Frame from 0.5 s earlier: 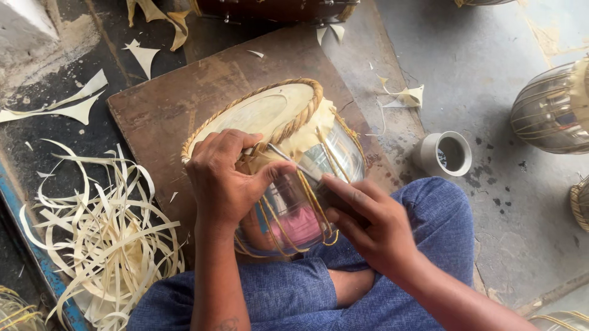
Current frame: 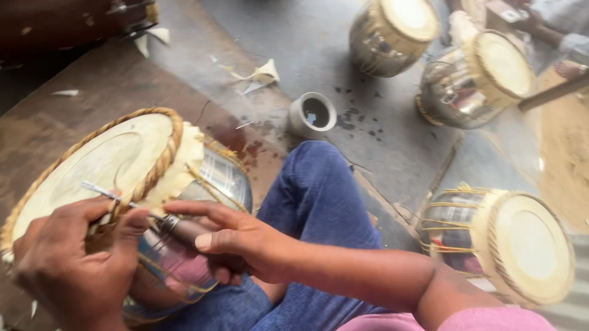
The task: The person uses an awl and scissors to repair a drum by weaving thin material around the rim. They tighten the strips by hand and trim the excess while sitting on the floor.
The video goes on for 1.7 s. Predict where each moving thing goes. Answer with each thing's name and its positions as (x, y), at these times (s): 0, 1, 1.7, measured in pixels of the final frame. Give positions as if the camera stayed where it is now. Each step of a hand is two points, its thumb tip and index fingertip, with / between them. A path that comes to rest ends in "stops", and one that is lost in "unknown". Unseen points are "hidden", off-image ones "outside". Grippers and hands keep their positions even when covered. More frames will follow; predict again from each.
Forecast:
metal drum with cream skin and braided rim: (133, 211) (143, 220) (146, 224)
awl with wooden handle: (168, 222) (226, 230) (238, 243)
left hand: (145, 220)/(108, 224) (183, 228)/(163, 227) (177, 255)/(178, 240)
right hand: (203, 244)/(180, 199) (230, 279)/(213, 244) (253, 268)/(237, 231)

